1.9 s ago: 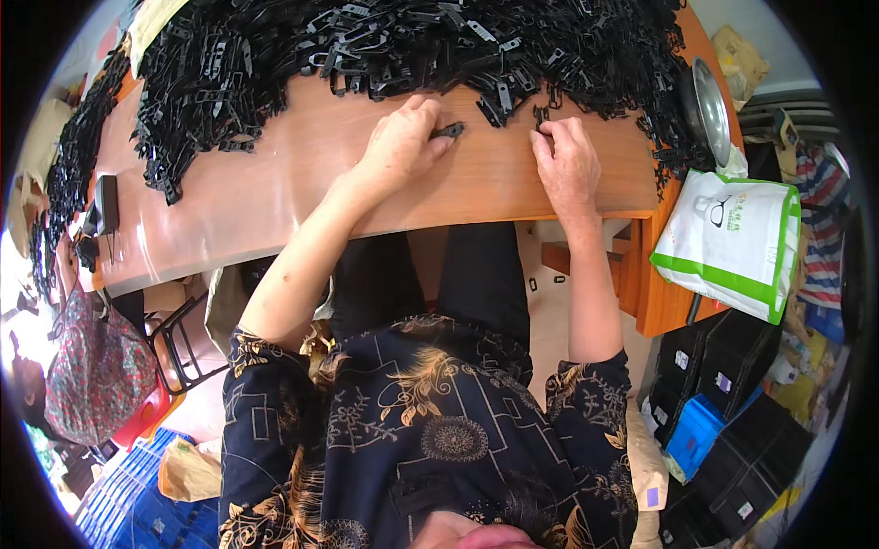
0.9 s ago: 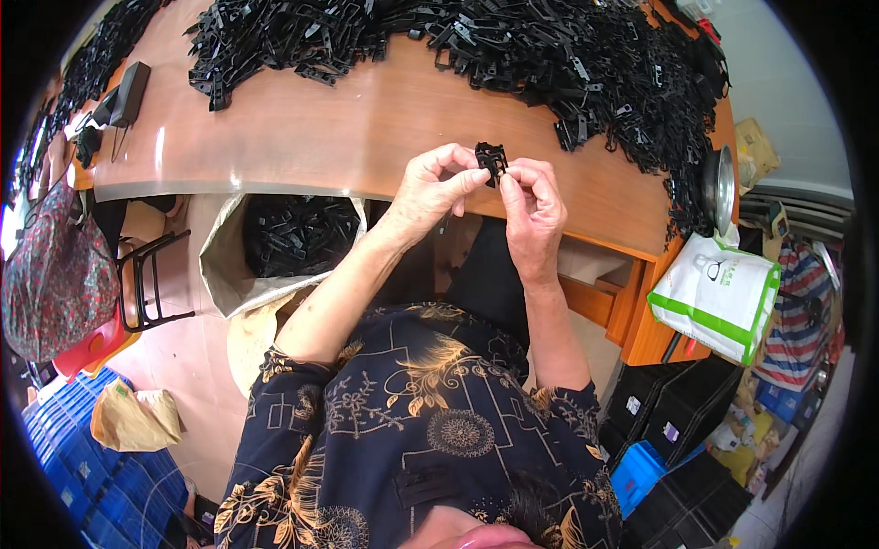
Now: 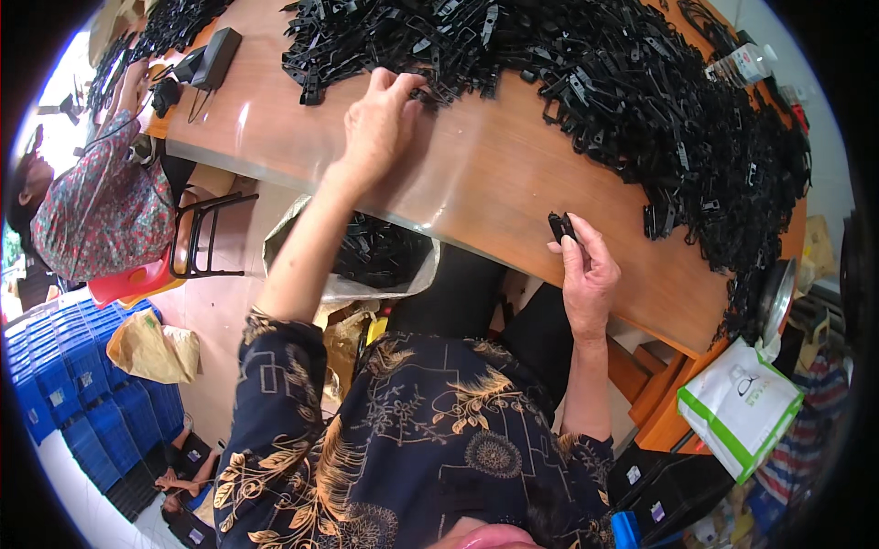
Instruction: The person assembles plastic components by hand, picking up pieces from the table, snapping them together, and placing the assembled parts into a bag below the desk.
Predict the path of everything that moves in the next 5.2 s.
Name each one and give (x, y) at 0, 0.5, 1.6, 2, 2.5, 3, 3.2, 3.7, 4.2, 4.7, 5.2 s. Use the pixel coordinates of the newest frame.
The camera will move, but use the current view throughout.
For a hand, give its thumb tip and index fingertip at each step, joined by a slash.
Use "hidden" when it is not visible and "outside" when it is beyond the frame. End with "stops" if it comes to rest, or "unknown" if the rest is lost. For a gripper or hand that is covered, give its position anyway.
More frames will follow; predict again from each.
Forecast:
black plastic frame piece: (559, 228) (536, 232) (536, 265) (543, 264) (551, 279) (514, 294) (493, 298) hidden hidden hidden hidden
small black plastic clip: (566, 228) (544, 230) (542, 266) (549, 268) (555, 282) (519, 297) (500, 300) hidden hidden hidden hidden
long black plastic strip: (420, 93) (443, 166) (494, 264) (504, 266) (544, 275) (503, 289) (480, 296) hidden hidden hidden hidden
black plastic frame piece: hidden hidden hidden hidden hidden hidden hidden hidden (654, 224) (630, 229) (587, 242)
small black plastic clip: hidden hidden hidden hidden hidden hidden hidden hidden (678, 237) (663, 256) (599, 245)
left hand: (416, 105)/(422, 87) (452, 142)/(455, 142) (529, 238)/(536, 247) (540, 239)/(541, 250) (550, 282)/(546, 262) (520, 305)/(516, 291) (496, 313)/(493, 304) (351, 272)/(345, 259) (615, 229)/(619, 221) (614, 223)/(621, 213) (585, 259)/(595, 223)
right hand: (564, 241)/(568, 218) (549, 243)/(548, 225) (543, 284)/(547, 270) (553, 282)/(555, 268) (561, 295)/(564, 285) (526, 306)/(526, 295) (506, 306)/(510, 295) (618, 263)/(630, 257) (675, 244)/(680, 244) (661, 264)/(660, 260) (597, 259)/(601, 254)

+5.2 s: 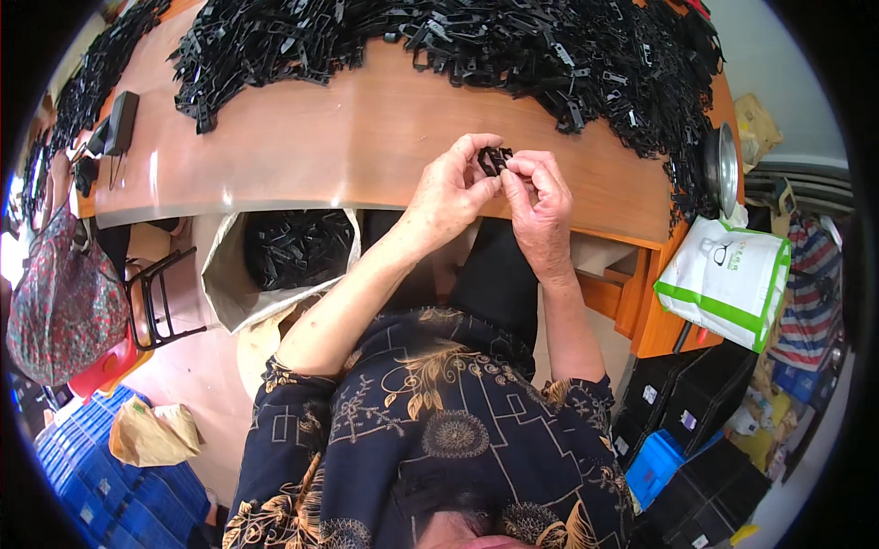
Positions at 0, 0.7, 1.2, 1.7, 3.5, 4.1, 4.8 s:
black plastic frame piece: (489, 161) (482, 169) (501, 163) (488, 159) (473, 192) (528, 179) (558, 189)
small black plastic clip: (503, 159) (486, 170) (506, 161) (494, 157) (478, 196) (529, 186) (558, 194)
long black plastic strip: hidden hidden hidden (354, 106) (456, 189) (512, 175) (542, 184)
left hand: (495, 179)/(493, 143) (491, 185)/(492, 165) (315, 87)/(312, 68) (357, 115)/(343, 104) (480, 201)/(469, 159) (536, 182)/(529, 148) (559, 204)/(561, 159)
right hand: (506, 174)/(507, 167) (501, 182)/(496, 174) (510, 173)/(507, 151) (499, 165)/(491, 148) (490, 200)/(486, 188) (538, 186)/(540, 181) (567, 197)/(563, 190)

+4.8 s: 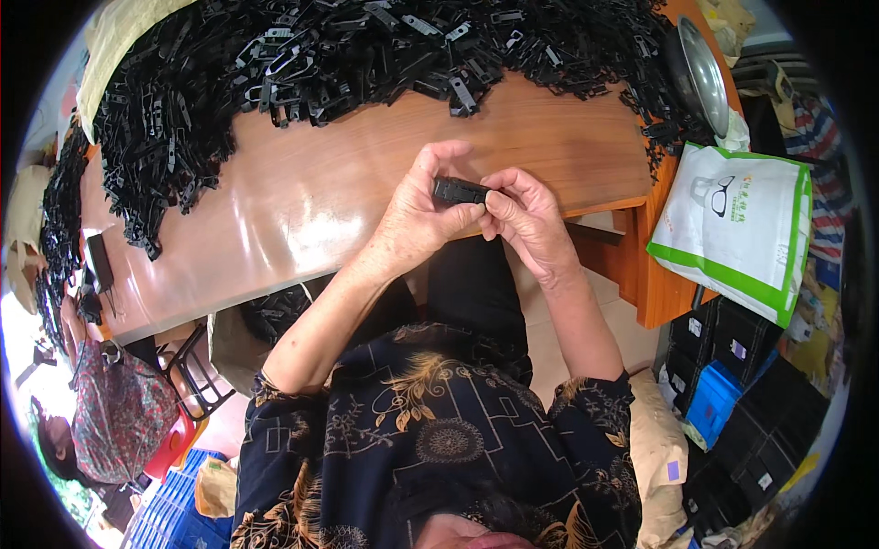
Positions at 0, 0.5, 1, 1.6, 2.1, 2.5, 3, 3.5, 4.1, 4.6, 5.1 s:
black plastic frame piece: (471, 194) (447, 163) hidden hidden hidden hidden hidden hidden hidden hidden hidden
long black plastic strip: (456, 191) (448, 167) hidden hidden hidden hidden hidden hidden hidden hidden hidden
black plastic frame piece: hidden hidden (401, 128) (315, 172) (307, 200) (289, 212) (287, 276) (304, 281) (327, 287) (327, 225) (320, 223)
small black plastic clip: hidden hidden hidden hidden hidden hidden hidden hidden (365, 143) (327, 190) (297, 233)
black plastic frame piece: hidden hidden hidden (394, 111) (359, 146) (334, 174) (324, 172) stops
left hand: (481, 208)/(470, 151) (464, 119)/(456, 113) (391, 173)/(396, 159) (293, 194)/(289, 184) (300, 202)/(297, 196) (285, 215)/(281, 212) (284, 278)/(278, 278) (228, 331)/(227, 331) (341, 301)/(320, 272) (322, 240)/(310, 215) (322, 239)/(310, 214)
right hand: (491, 195)/(487, 185) (591, 105)/(607, 81) (499, 85)/(494, 71) (428, 103)/(399, 85) (341, 181)/(311, 170) (342, 185)/(318, 158) (306, 257)/(295, 255) (251, 329)/(239, 311) (339, 286)/(335, 278) (383, 130)/(379, 123) (347, 222)/(332, 215)

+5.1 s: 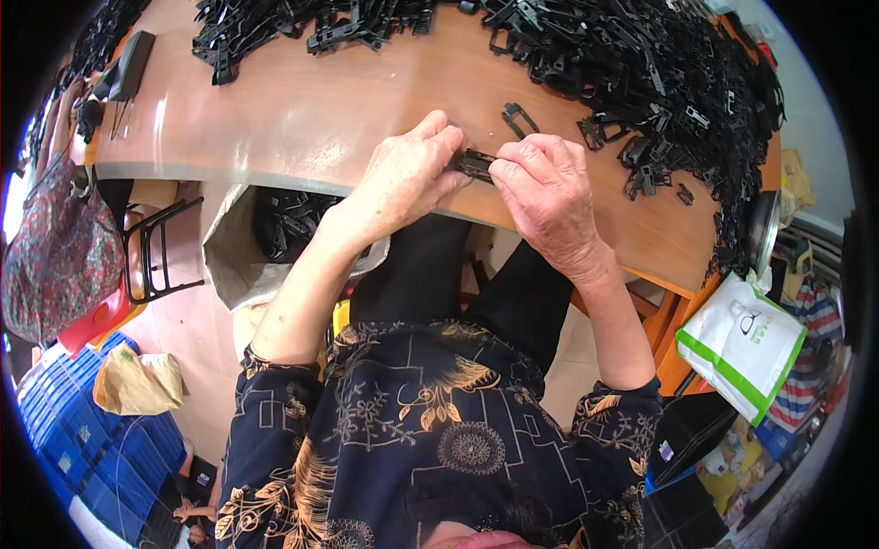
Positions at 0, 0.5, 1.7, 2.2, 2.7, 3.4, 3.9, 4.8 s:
black plastic frame piece: (474, 163) (477, 167) (471, 167) (490, 190) (505, 214) (514, 224) hidden hidden
small black plastic clip: (485, 161) (476, 168) (471, 165) (504, 197) (524, 233) (543, 240) hidden hidden
long black plastic strip: hidden hidden (335, 41) (462, 153) (497, 211) (499, 220) (444, 179) (459, 236)
black plastic frame piece: (521, 121) (521, 121) (521, 121) (521, 121) (521, 121) (521, 121) (521, 122) (522, 202)
small black plastic clip: (591, 133) (591, 133) (591, 133) (591, 133) (591, 133) (591, 133) (590, 132) (540, 223)
left hand: (455, 179)/(463, 149) (459, 177)/(466, 151) (316, 55)/(318, 32) (448, 163)/(451, 140) (475, 219)/(510, 193) (531, 235)/(519, 170) (495, 119)/(486, 113) (517, 176)/(540, 184)
right hand: (508, 181)/(503, 166) (506, 186)/(499, 177) (496, 183)/(486, 155) (503, 197)/(498, 174) (517, 217)/(517, 208) (532, 229)/(533, 214) (595, 150)/(611, 146) (560, 225)/(555, 219)

